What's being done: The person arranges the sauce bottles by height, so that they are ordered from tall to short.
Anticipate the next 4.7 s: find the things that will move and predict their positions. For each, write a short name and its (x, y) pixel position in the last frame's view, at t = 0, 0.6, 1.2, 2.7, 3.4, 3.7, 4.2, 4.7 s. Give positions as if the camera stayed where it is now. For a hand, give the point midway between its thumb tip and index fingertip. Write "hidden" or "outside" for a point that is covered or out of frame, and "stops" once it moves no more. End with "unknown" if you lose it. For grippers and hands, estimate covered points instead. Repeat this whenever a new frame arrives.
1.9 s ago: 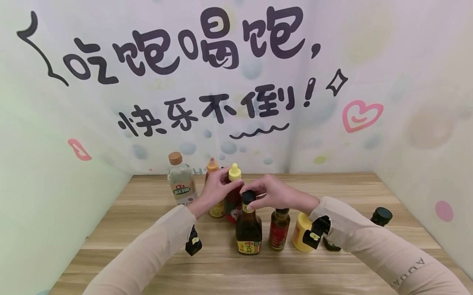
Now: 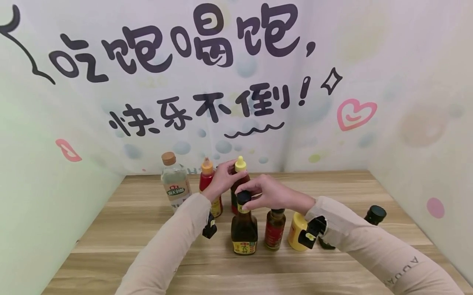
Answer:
dark sauce bottle with yellow label: (244, 227) (244, 227) (244, 227) (244, 228) (244, 227) (244, 228) (248, 220) (250, 207)
right hand: (238, 202) (238, 202) (238, 201) (238, 202) (239, 203) (239, 203) (244, 196) (248, 181)

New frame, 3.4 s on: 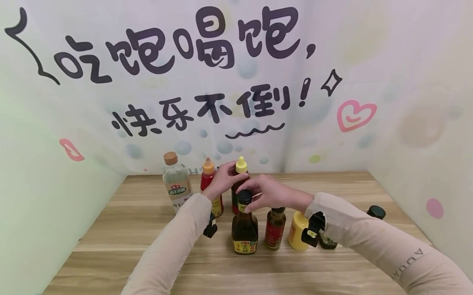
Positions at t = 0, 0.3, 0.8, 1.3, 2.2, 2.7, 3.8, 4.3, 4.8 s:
dark sauce bottle with yellow label: (245, 226) (245, 227) (249, 219) (251, 206) (265, 192) (269, 192) stops
right hand: (240, 202) (240, 202) (245, 195) (249, 180) (265, 167) stops

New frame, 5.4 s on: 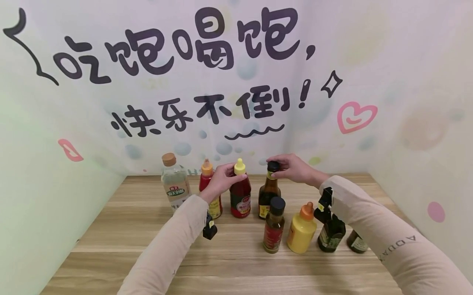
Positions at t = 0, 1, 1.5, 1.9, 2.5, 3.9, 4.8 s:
slim bottle with red label and black cap: (273, 227) (273, 227) (273, 227) (273, 227) (273, 227) (274, 228) (281, 212)
left hand: (244, 170) (235, 168) (250, 181) (270, 197) (283, 209) (280, 208) (290, 193)
right hand: (268, 169) (282, 167) (294, 183) (300, 197) (301, 210) stops

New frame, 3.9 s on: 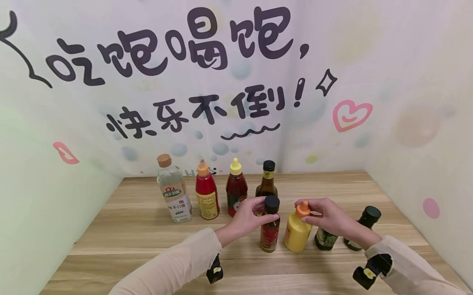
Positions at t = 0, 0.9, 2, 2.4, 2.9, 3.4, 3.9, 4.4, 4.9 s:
slim bottle with red label and black cap: (270, 227) (277, 211) (287, 198) (290, 198) stops
left hand: (276, 208) (285, 193) (295, 180) (297, 181) stops

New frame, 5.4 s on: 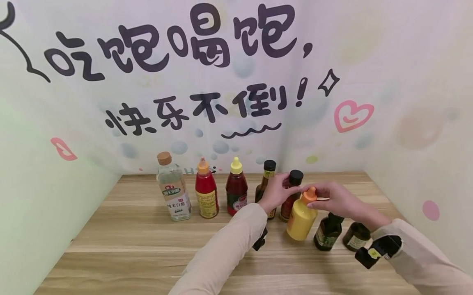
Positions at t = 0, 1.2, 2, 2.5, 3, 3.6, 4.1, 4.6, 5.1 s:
yellow squeeze bottle with orange cap: (302, 216) (316, 199) (315, 201) (315, 201) (316, 201) (316, 201) (320, 198) stops
left hand: (299, 184) (300, 184) (300, 184) (300, 183) (299, 181) (297, 179) (294, 180) (297, 189) (329, 206)
right hand: (303, 200) (316, 182) (316, 184) (315, 183) (315, 183) (317, 180) (330, 175) (348, 179) (361, 193)

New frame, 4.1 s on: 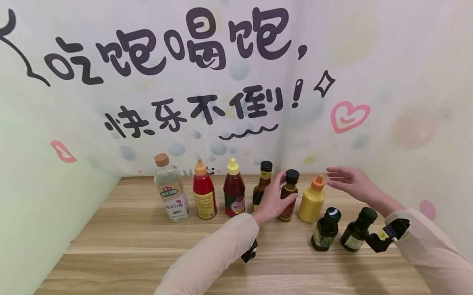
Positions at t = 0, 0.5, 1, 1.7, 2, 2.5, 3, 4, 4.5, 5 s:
dark green square bottle with green label: (325, 229) (325, 229) (325, 229) (325, 229) (325, 229) (325, 231) (326, 230) (331, 224) (334, 218) (336, 213)
left hand: (290, 181) (293, 189) (325, 206) (337, 215) (335, 217) (335, 218) (335, 218) (339, 212) (341, 207) (344, 203)
right hand: (326, 175) (343, 179) (357, 193) (358, 210) stops

